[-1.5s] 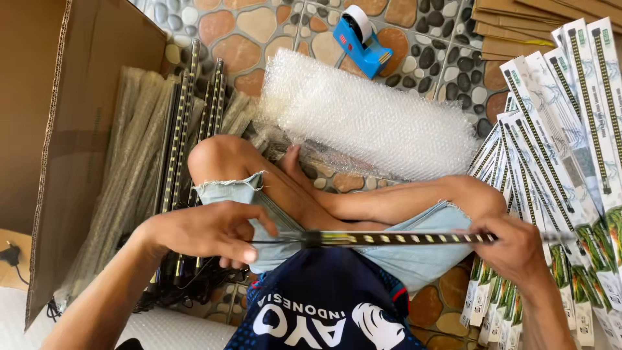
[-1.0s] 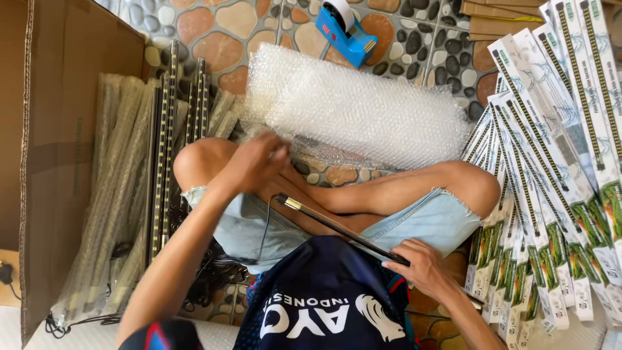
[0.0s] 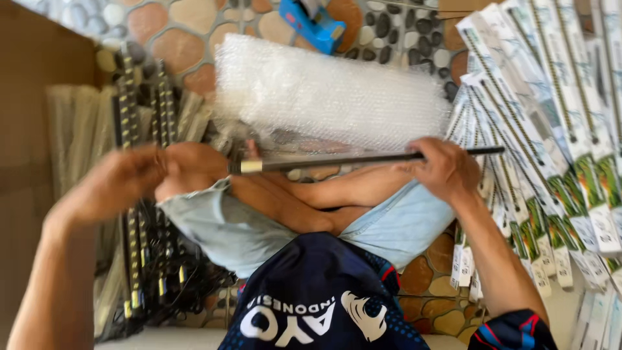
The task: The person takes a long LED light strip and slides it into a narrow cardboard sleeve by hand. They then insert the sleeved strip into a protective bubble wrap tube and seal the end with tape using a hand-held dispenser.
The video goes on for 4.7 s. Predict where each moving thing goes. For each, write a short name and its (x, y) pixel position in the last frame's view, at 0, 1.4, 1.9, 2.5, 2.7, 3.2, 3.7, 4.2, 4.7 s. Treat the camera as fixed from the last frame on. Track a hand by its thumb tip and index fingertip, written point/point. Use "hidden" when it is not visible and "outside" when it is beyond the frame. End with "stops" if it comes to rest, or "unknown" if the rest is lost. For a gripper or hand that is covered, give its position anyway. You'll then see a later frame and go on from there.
black LED light strip: (369, 159) (322, 110) (322, 110) (325, 104) (326, 106) (329, 105) (327, 106) (322, 104) (327, 101)
left hand: (176, 166)/(203, 160) (314, 116)/(314, 105) (325, 133)/(317, 105) (317, 100)/(313, 100) (288, 119)/(287, 99) (249, 107)/(236, 90) (220, 83)/(228, 84) (326, 113)/(317, 101) (331, 100)/(315, 95)
right hand: (392, 167)/(407, 150) (355, 120)/(361, 109) (361, 127)/(365, 123) (372, 116)/(378, 107) (375, 119)/(382, 108) (374, 120)/(384, 109) (373, 119)/(384, 108) (372, 119)/(387, 111) (379, 111)/(394, 108)

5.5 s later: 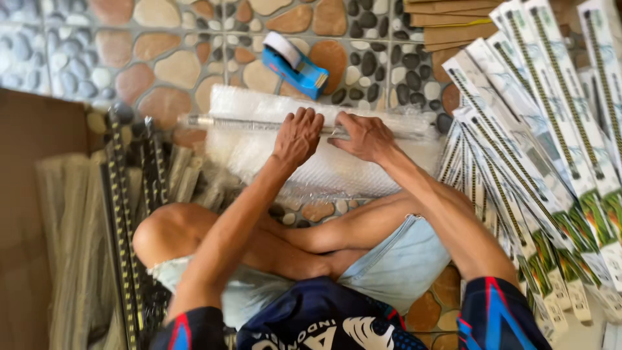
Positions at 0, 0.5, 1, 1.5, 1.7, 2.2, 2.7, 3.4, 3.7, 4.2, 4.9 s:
black LED light strip: (301, 127) (162, 268) (247, 238) (252, 196) (263, 200) (270, 204) (250, 170) (274, 145) (252, 157) (229, 142) (222, 179)
bubble wrap sheet: (311, 126) (162, 268) (247, 238) (252, 196) (263, 200) (270, 204) (250, 170) (274, 145) (252, 157) (229, 142) (222, 179)
blue tape dispenser: (293, 66) (293, 66) (293, 66) (280, 66) (278, 68) (278, 68) (278, 68) (278, 68) (278, 68) (288, 73) (299, 79)
left hand: (315, 135)/(315, 126) (229, 241)/(236, 221) (261, 242)/(263, 241) (271, 195)/(266, 205) (278, 200)/(267, 201) (287, 212)/(284, 211) (271, 170)/(260, 185) (290, 155)/(284, 165) (267, 161)/(260, 182) (239, 107)/(229, 123) (219, 175)/(224, 201)
right hand: (329, 142)/(339, 126) (310, 234)/(313, 222) (307, 82)/(316, 80) (323, 77)/(324, 80) (331, 86)/(336, 85) (283, 119)/(297, 109) (317, 74)/(317, 71) (280, 145)/(292, 133) (288, 120)/(294, 97) (329, 85)/(331, 84) (241, 265)/(238, 231)

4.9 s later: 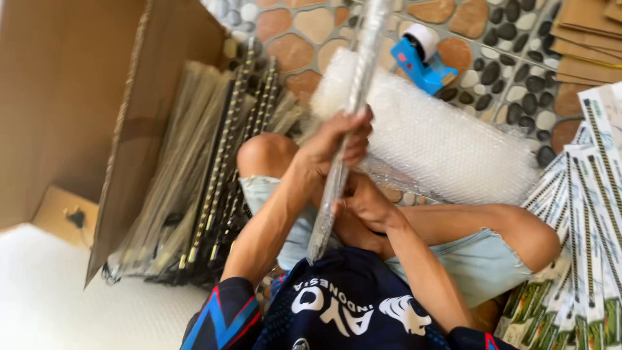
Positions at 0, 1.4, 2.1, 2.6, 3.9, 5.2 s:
black LED light strip: (352, 122) hidden (228, 149) (234, 155) (237, 131) (237, 131)
black LED light strip: hidden (228, 110) (410, 298) (351, 279) (427, 269) (476, 240)
black LED light strip: hidden (224, 110) (410, 300) (351, 280) (388, 267) (388, 267)
bunch of black LED light strips: (219, 156) (219, 116) (410, 303) (346, 282) (390, 278) (390, 278)
bubble wrap sheet: (352, 122) hidden (228, 149) (234, 155) (237, 131) (237, 131)
left hand: (369, 109)/(359, 136) (215, 184)/(199, 178) (377, 295)/(376, 275) (248, 189)/(243, 187) (334, 127)/(339, 137) (400, 167)/(432, 143)
right hand: (325, 207)/(330, 179) (336, 219)/(346, 226) (387, 311)/(396, 281) (378, 315)/(366, 288) (433, 274)/(427, 263) (455, 243)/(461, 231)

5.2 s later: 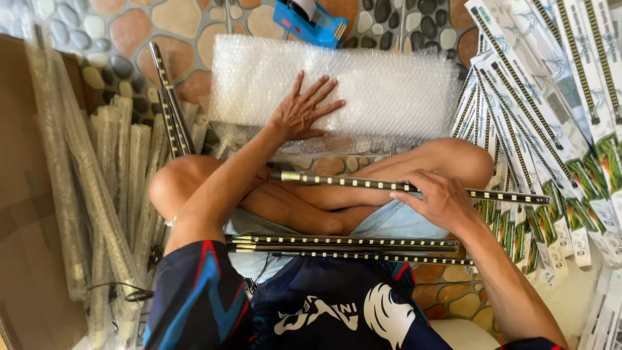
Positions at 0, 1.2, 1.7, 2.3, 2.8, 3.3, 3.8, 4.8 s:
black LED light strip: (413, 188) (334, 110) (319, 110) (324, 114) (327, 111) (325, 107) (325, 105) (328, 87)
bubble wrap sheet: (335, 89) (336, 95) (336, 95) (335, 99) (335, 96) (334, 92) (335, 89) (335, 77)
left hand: (325, 138)/(345, 102) (210, 88)/(209, 86) (315, 116)/(312, 106) (317, 119)/(314, 109) (319, 115)/(313, 107) (303, 108)/(296, 101) (280, 100)/(285, 99) (344, 89)/(327, 82)
right hand: (396, 198)/(398, 184) (359, 119)/(366, 109) (349, 137)/(361, 111) (363, 129)/(365, 126) (367, 109)/(372, 109) (378, 115)/(383, 106) (376, 114)/(384, 102) (355, 100)/(363, 82)

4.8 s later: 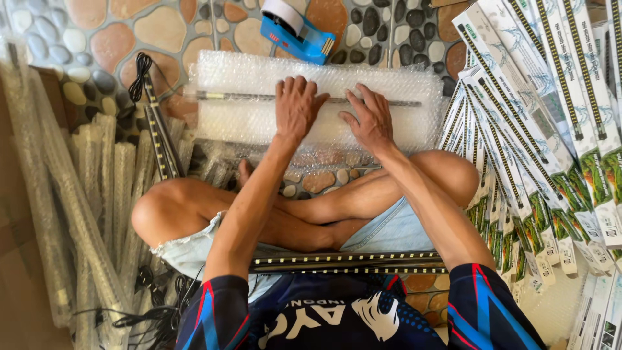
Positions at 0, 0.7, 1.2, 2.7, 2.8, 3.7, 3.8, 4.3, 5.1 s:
black LED light strip: (311, 99) (209, 164) (246, 194) (264, 161) (267, 160) (230, 136) (221, 134) (207, 130) (209, 213)
bubble wrap sheet: (316, 92) (208, 161) (236, 191) (245, 156) (247, 155) (205, 137) (195, 134) (180, 135) (144, 305)
left hand: (328, 100)/(310, 94) (242, 154)/(246, 139) (260, 207)/(260, 199) (284, 159)/(272, 176) (287, 158)/(277, 172) (250, 128)/(242, 143) (238, 113)/(229, 127) (215, 105)/(217, 113) (219, 263)/(208, 246)
right hand: (340, 112)/(347, 93) (319, 115)/(333, 111) (320, 43)/(320, 29) (323, 42)/(327, 44) (332, 44)/(334, 49) (325, 42)/(326, 27) (322, 40)/(320, 29) (346, 52)/(355, 50) (221, 305)/(225, 271)

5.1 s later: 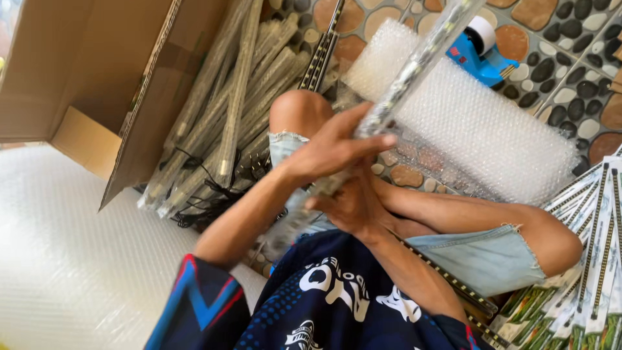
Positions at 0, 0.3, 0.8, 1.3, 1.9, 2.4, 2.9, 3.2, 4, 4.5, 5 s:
black LED light strip: (238, 92) (238, 92) (238, 92) (238, 92) (238, 92) (238, 92) (274, 78) (223, 88) (206, 100) hidden hidden
black LED light strip: (374, 122) (208, 86) (76, 108) (174, 39) (135, 72) (263, 119) (241, 124) (208, 121) (164, 145) (229, 117) hidden
black LED light strip: (432, 267) (385, 242) (406, 227) (411, 254) (438, 220) (433, 196) (431, 163) (389, 239) (531, 147) (425, 227) (486, 128)
bubble wrap sheet: (238, 92) (238, 92) (238, 92) (238, 92) (238, 92) (238, 92) (274, 78) (223, 88) (206, 100) hidden hidden
bubble wrap sheet: (374, 122) (208, 86) (76, 108) (174, 39) (135, 72) (263, 119) (241, 124) (208, 121) (164, 145) (229, 117) hidden
left hand: (395, 147)/(379, 136) (226, 100)/(201, 92) (59, 34)/(44, 49) outside (151, 43)/(120, 41) (270, 130)/(243, 108) (263, 138)/(262, 111) (231, 134)/(221, 89) (170, 155)/(148, 117) (279, 171)/(292, 119) (332, 36)/(319, 30)
right hand: (312, 206)/(321, 186) (359, 210)/(363, 201) (421, 252)/(425, 245) (436, 271)/(441, 265) (462, 267)/(467, 262) (454, 252)/(462, 253) (444, 233)/(452, 238) (411, 252)/(415, 247) (522, 240)/(531, 239) (502, 273)/(535, 257) (518, 169)/(531, 162)

